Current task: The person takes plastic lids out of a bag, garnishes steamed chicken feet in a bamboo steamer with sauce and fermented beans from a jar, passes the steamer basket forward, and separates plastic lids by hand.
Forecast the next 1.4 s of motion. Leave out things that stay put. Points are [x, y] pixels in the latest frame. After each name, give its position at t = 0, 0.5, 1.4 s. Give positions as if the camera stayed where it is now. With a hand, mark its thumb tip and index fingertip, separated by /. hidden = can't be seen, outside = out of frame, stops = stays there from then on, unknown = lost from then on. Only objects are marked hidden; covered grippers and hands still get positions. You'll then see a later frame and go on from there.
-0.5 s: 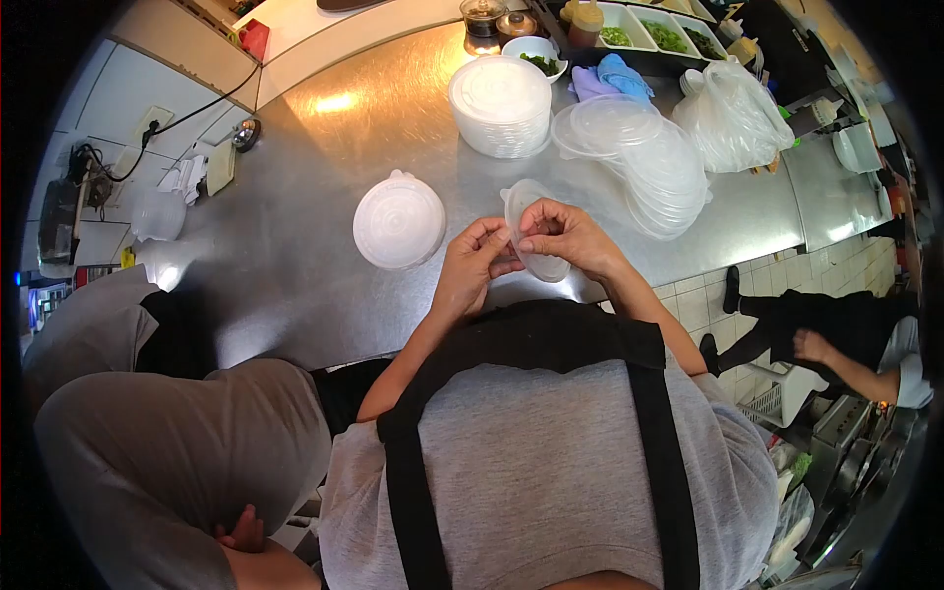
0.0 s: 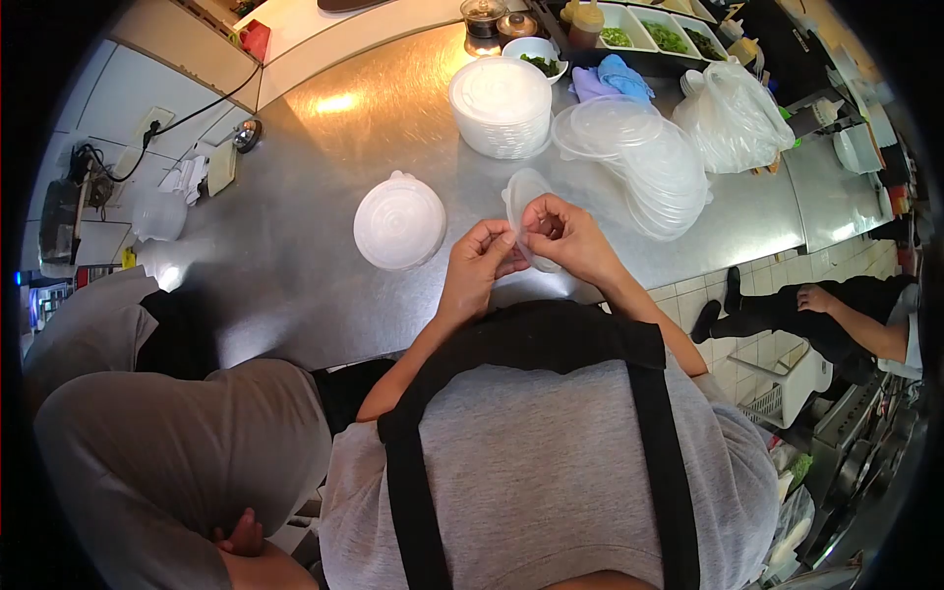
translucent round plastic lids: [533, 220] [521, 203] [499, 207]
left hand: [508, 233]/[516, 230] [524, 247]/[522, 234] [519, 242]/[515, 242]

